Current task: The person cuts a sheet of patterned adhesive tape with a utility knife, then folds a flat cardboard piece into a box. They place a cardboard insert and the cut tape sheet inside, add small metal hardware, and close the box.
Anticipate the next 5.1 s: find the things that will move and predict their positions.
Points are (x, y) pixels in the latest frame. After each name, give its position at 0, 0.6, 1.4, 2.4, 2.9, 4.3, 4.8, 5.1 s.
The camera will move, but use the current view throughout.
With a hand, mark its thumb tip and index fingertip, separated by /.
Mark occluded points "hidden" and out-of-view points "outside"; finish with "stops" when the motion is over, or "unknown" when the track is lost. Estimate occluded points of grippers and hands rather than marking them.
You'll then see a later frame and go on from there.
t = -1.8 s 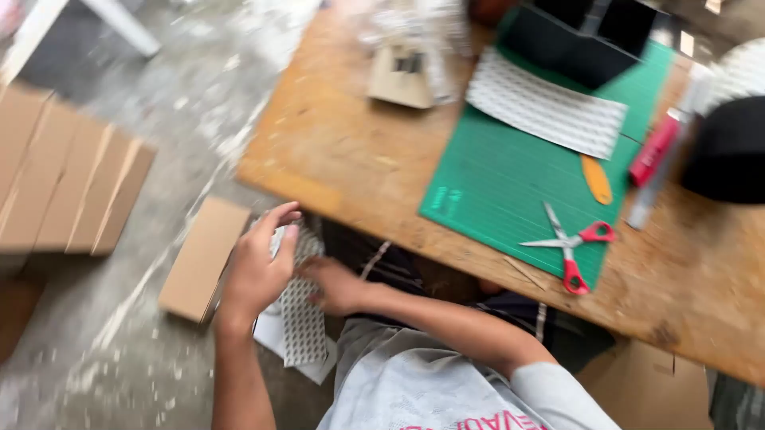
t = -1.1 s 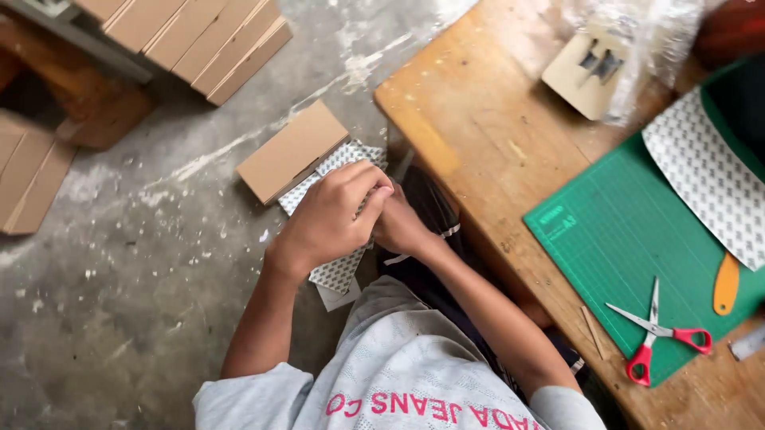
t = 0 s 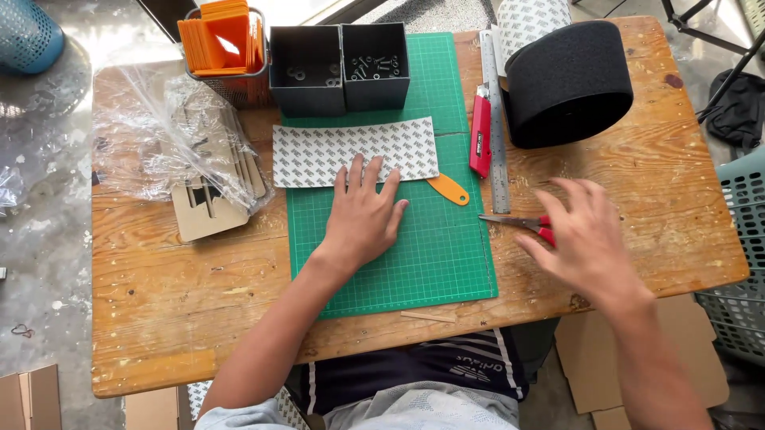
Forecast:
patterned adhesive tape sheet: (355, 153) (344, 163) (376, 173) (376, 171) (368, 168) (376, 205) (375, 223) (377, 201)
orange plastic scraper: (447, 188) (448, 187) (449, 221) (424, 218) (334, 191) (404, 221) (295, 170) (374, 154)
left hand: (403, 203)/(393, 174) (393, 207)/(382, 186) (473, 307)/(467, 261) (474, 310)/(450, 252) (473, 312)/(445, 249) (474, 324)/(462, 283) (463, 291)/(453, 258) (459, 293)/(447, 243)
right hand: (522, 240)/(537, 193) (448, 219)/(463, 224) (469, 235)/(451, 236) (434, 235)/(419, 230) (345, 189)/(347, 197) (428, 234)/(413, 240) (321, 168)/(316, 179) (376, 171)/(374, 171)

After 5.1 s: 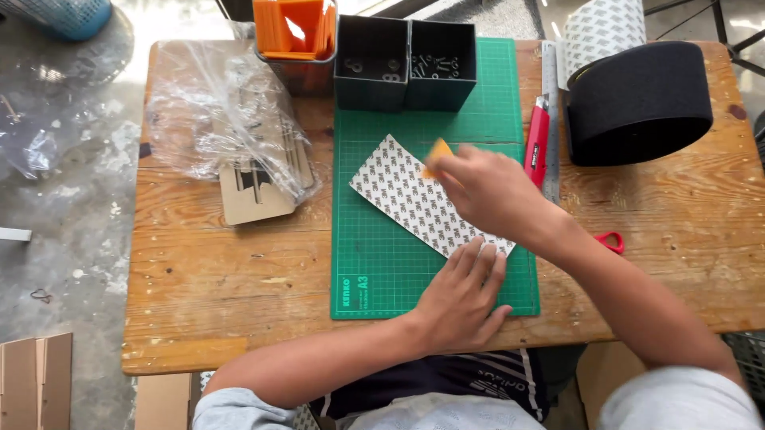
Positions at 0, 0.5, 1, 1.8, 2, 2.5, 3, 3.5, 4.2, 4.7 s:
orange plastic scraper: (438, 158) (487, 215) (469, 206) (471, 203) (460, 196) (377, 155) (467, 204) (540, 267) (482, 81) (477, 91)
left hand: (510, 309)/(502, 256) (515, 312)/(503, 264) (509, 307)/(504, 253) (518, 308)/(501, 262) (516, 310)/(500, 262) (525, 309)/(503, 254) (406, 194)/(409, 168) (403, 190)/(402, 171) (438, 204)/(446, 192) (451, 216)/(461, 205)
right hand: (439, 175)/(434, 174) (484, 224)/(481, 226) (474, 211)/(467, 216) (476, 210)/(469, 214) (463, 205)/(456, 207) (387, 156)/(381, 161) (470, 215)/(463, 218) (547, 273)/(536, 267) (498, 97)/(490, 83) (589, 288)/(600, 245)

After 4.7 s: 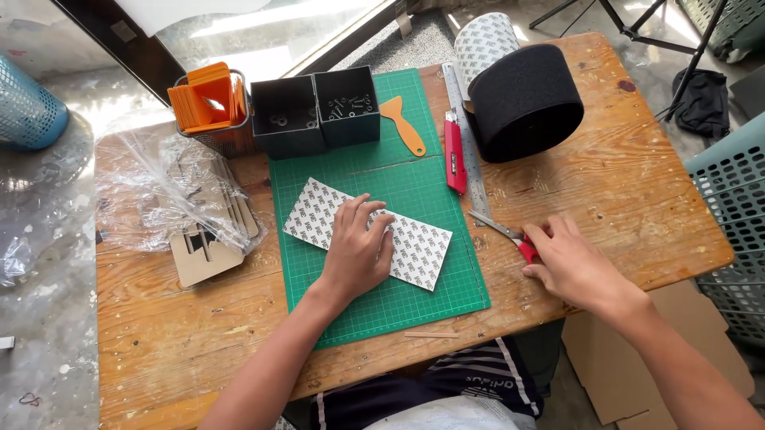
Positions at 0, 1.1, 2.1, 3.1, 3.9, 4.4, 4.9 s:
patterned adhesive tape sheet: (368, 234) (374, 233) (381, 238) (325, 166) stops
red-handled scissors: (516, 240) (401, 103) (412, 113) stops
foldable cardboard box: (646, 358) (646, 358) (646, 358) (646, 358) (646, 358) (650, 344) (678, 356)
left hand: (386, 233)/(391, 222) (390, 234)/(390, 222) (400, 250)/(391, 219) (400, 241)/(402, 237) (652, 374)/(652, 369) (590, 336)/(570, 286) (637, 334)/(628, 305)
right hand: (527, 272)/(528, 230) (389, 125)/(414, 109) (444, 235)/(450, 207) (398, 148)/(405, 136) (700, 395)/(699, 400) (634, 418)/outside outside

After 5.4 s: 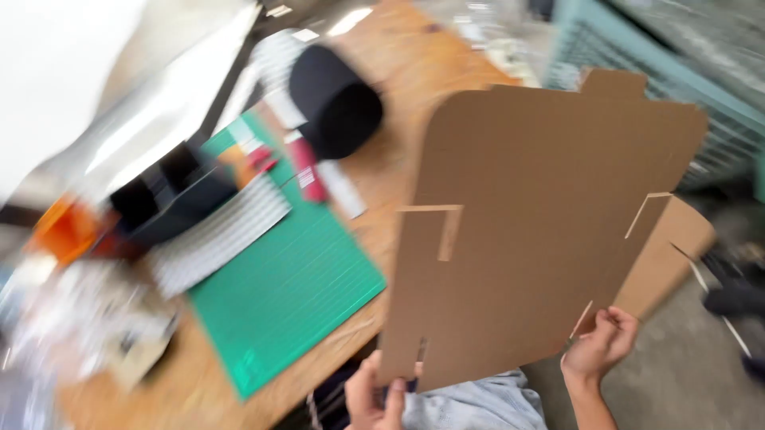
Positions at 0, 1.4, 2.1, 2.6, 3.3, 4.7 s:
foldable cardboard box: (532, 227) (257, 330) (234, 328) (230, 333) (308, 306) (298, 319)
left hand: (401, 378)/(380, 354) outside/(264, 419) outside/(217, 412) outside/(248, 418) outside/(239, 413) (179, 386)/(176, 388)
right hand: (605, 316)/(607, 312) (384, 333)/(363, 316) (292, 386)/(304, 407) (385, 429)/(365, 395) (381, 255)/(409, 266) (392, 230)/(378, 226)

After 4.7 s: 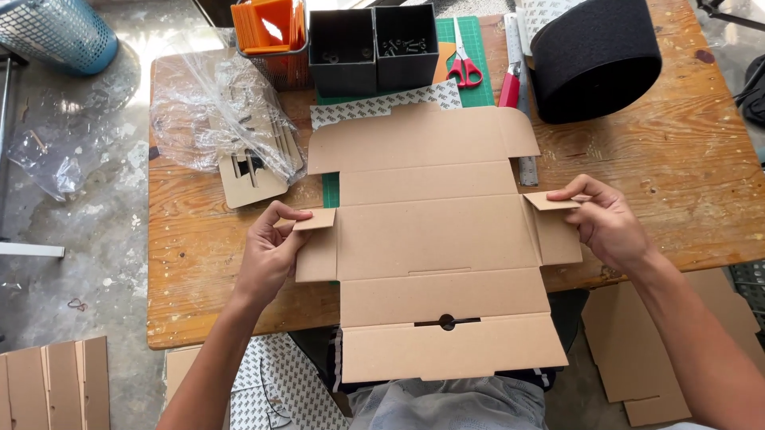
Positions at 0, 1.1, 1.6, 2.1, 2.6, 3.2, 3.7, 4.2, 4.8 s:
left hand: (309, 225)/(306, 224) (371, 253)/(374, 238) (364, 261)/(346, 234) (362, 283)/(377, 277) (362, 285)/(376, 284) (359, 287)/(376, 286) (360, 287)/(377, 286) (362, 286)/(377, 286) (341, 316)/(378, 285)
right hand: (572, 216)/(566, 204) (492, 239)/(476, 206) (493, 242)/(533, 222) (515, 269)/(494, 260) (517, 272)/(502, 275) (513, 271)/(502, 273) (513, 271)/(504, 274) (516, 271)/(505, 275) (537, 283)/(503, 272)

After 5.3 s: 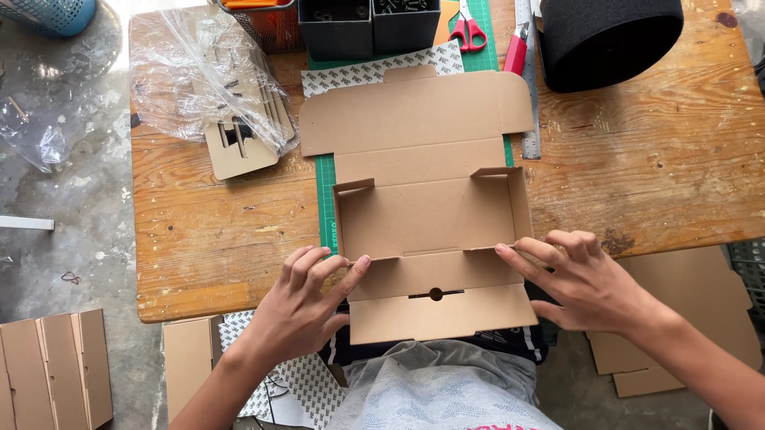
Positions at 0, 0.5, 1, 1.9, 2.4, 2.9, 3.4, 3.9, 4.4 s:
foldable cardboard box: (430, 213) (427, 190) (424, 185) (423, 183) (422, 182) (428, 168) (427, 168) stops
left hand: (351, 322)/(364, 262) (348, 262)/(334, 229) (355, 257)/(358, 244) (385, 267)/(396, 248) (375, 268)/(398, 252) (377, 260)/(399, 247) (379, 259)/(399, 250) (426, 277)/(430, 224) (408, 259)/(434, 220)
right hand: (534, 295)/(504, 249) (519, 239)/(521, 202) (516, 231)/(501, 195) (468, 252)/(465, 240) (467, 254)/(463, 245) (444, 272)/(471, 277) (448, 269)/(454, 267) (491, 126)/(497, 92) (463, 128)/(486, 59)

